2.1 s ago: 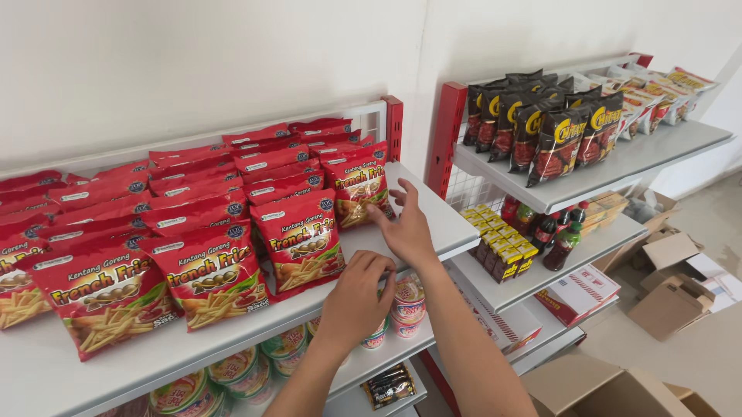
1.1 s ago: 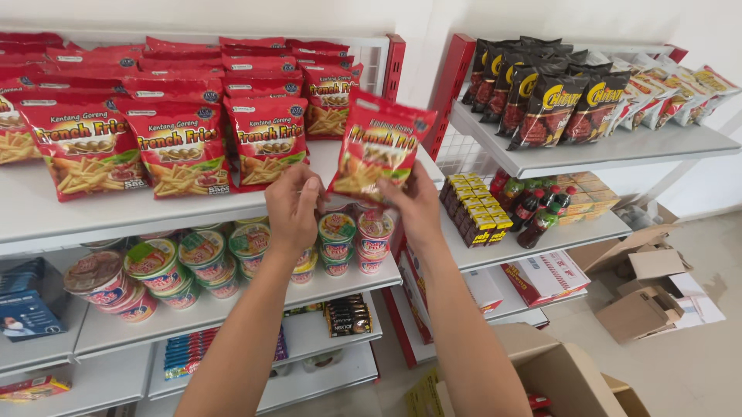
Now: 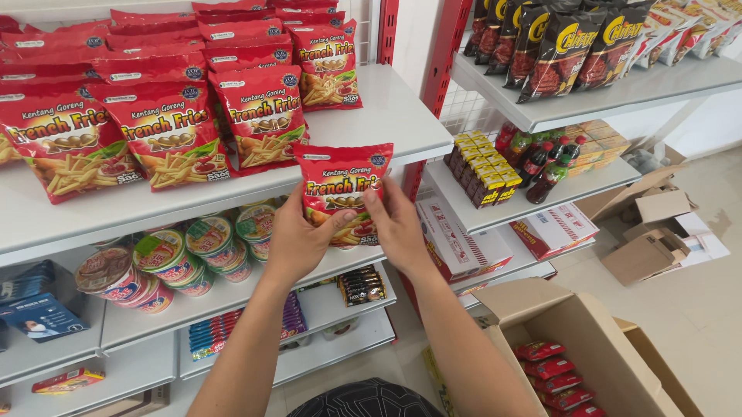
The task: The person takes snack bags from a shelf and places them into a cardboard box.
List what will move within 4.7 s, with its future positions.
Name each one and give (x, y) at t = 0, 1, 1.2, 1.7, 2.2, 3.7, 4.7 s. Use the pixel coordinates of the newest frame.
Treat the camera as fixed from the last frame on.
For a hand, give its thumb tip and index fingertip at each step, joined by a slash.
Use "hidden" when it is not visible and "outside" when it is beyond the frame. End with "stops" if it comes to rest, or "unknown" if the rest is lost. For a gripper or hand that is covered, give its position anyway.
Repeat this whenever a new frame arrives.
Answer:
red French Fries snack bag: (343, 192) (360, 202) (349, 193) (354, 191) (360, 196) (365, 209) (362, 173)
left hand: (356, 213)/(331, 190) (376, 238)/(347, 205) (373, 226)/(342, 197) (374, 222)/(347, 194) (355, 182)/(352, 205) (378, 233)/(354, 201) (370, 179)/(354, 174)
right hand: (359, 189)/(353, 185) (359, 162)/(358, 160) (350, 158)/(363, 131) (354, 182)/(360, 180) (377, 181)/(370, 180) (380, 157)/(389, 138) (387, 172)/(368, 184)

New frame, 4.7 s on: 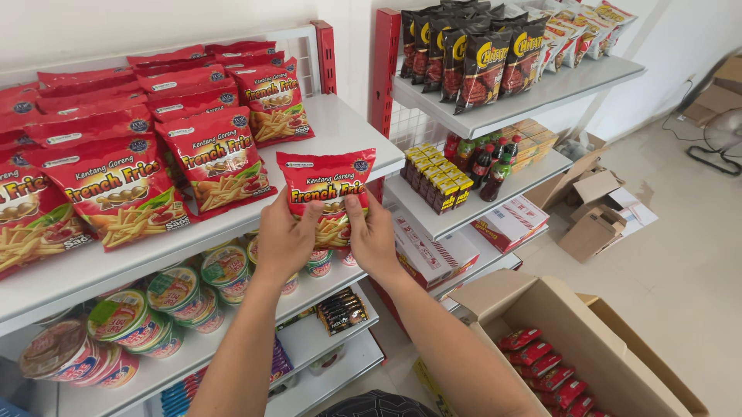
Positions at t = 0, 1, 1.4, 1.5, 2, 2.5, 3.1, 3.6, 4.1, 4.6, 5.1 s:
red French Fries snack bag: (326, 195) (382, 203) (465, 231) (489, 240) (555, 290) (524, 318) (507, 319) (518, 308) (511, 318) (518, 313) (528, 288)
left hand: (335, 199)/(318, 197) (387, 223)/(376, 201) (461, 239)/(453, 218) (476, 248)/(471, 222) (538, 297)/(546, 278) (510, 294)/(513, 283) (509, 290)/(511, 284) (506, 290)/(509, 283) (507, 291)/(510, 283) (514, 295)/(507, 282) (482, 266)/(476, 272)
right hand: (349, 190)/(333, 204) (406, 200)/(390, 216) (473, 234)/(485, 233) (491, 245)/(526, 239) (563, 307)/(575, 309) (512, 330)/(518, 337) (495, 329)/(500, 335) (499, 314)/(508, 321) (496, 335)/(503, 330) (499, 326)/(506, 322) (497, 290)/(497, 287)

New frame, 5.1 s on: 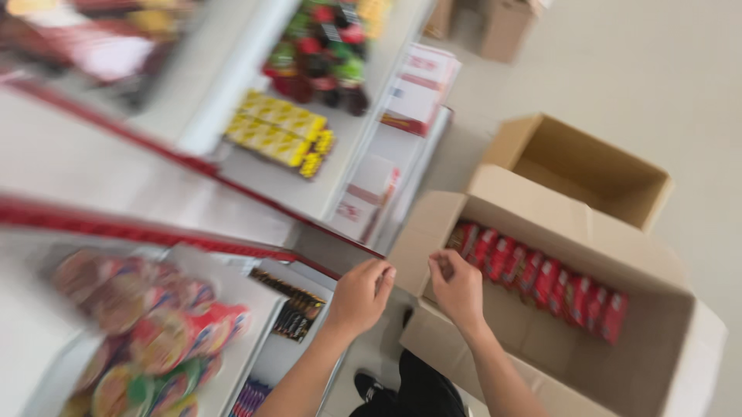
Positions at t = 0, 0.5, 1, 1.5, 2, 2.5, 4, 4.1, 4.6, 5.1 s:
left hand: (393, 269)/(391, 270) outside outside outside outside outside outside outside outside outside
right hand: (428, 265)/(427, 258) outside outside outside outside outside unknown

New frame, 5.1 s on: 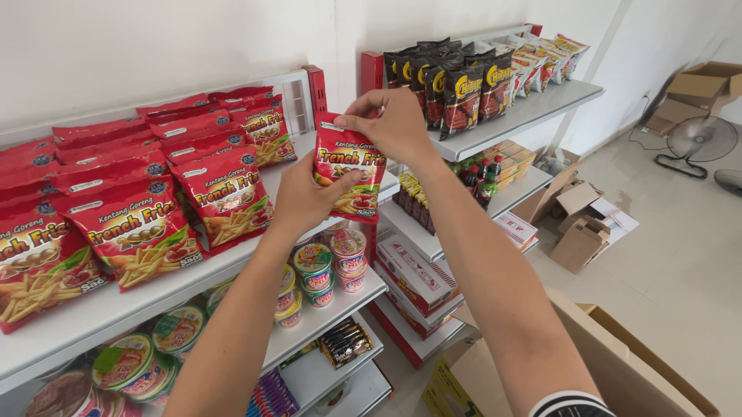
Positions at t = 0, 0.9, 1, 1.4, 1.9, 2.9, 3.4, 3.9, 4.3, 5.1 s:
red French Fries snack bag: (349, 168) (350, 145) (345, 140) (349, 140) (354, 142) (358, 142) (353, 139) (365, 153) (376, 152) (467, 232)
left hand: (364, 175)/(340, 166) (365, 171)/(339, 147) (361, 168)/(336, 144) (353, 170)/(337, 142) (357, 167)/(343, 142) (360, 158)/(347, 142) (350, 124)/(348, 126) (348, 138)/(349, 141) (389, 164)/(367, 138) (468, 212)/(473, 222)
right hand: (339, 127)/(346, 122) (366, 125)/(356, 142) (356, 138)/(360, 132) (362, 153)/(358, 160) (363, 159)/(362, 162) (372, 141)/(369, 149) (359, 143)/(359, 148) (374, 138)/(368, 162) (397, 159)/(396, 144) (496, 218)/(487, 230)

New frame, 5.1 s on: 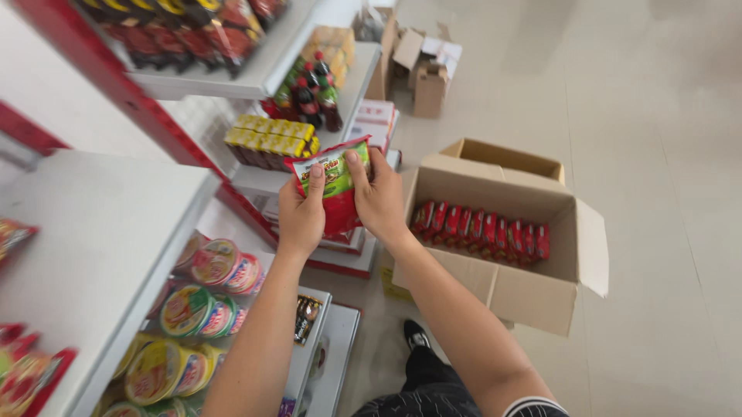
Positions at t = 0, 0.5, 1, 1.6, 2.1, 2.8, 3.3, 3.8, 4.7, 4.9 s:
red French Fries snack bag: (333, 185) (438, 185) (430, 205) (419, 211) (417, 214) (422, 209) stops
large open cardboard box with flaps: (493, 240) (493, 240) (493, 240) (493, 240) (493, 240) (493, 240) (493, 240) (493, 240) (483, 223) (488, 221)
left hand: (319, 165)/(333, 167) (433, 199)/(431, 169) (417, 205)/(405, 189) (408, 205)/(407, 189) (436, 199)/(441, 194) (434, 202)/(422, 194) (435, 200)/(425, 193) (441, 203)/(435, 197) (404, 216)/(397, 210) (410, 219)/(392, 211)
right hand: (351, 153)/(351, 167) (446, 152)/(432, 175) (425, 199)/(435, 202) (415, 210)/(426, 209) (416, 212)/(429, 210) (432, 213)/(432, 219) (434, 206)/(433, 212) (460, 202)/(460, 202) (575, 248)/(583, 237) (570, 241)/(583, 229)

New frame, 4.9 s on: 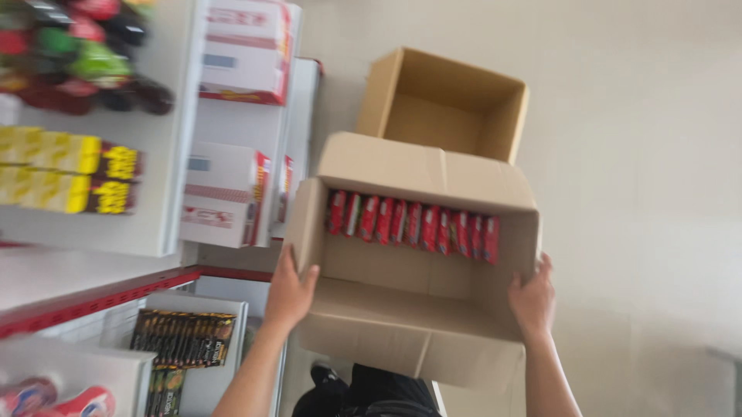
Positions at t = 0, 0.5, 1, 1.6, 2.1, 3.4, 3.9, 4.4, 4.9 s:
large open cardboard box with flaps: (420, 255) (399, 304) stops
left hand: (313, 266)/(289, 246) (314, 274)/(296, 237) outside outside outside outside outside outside outside
right hand: (520, 277)/(537, 254) (386, 275)/(414, 242) outside outside unknown

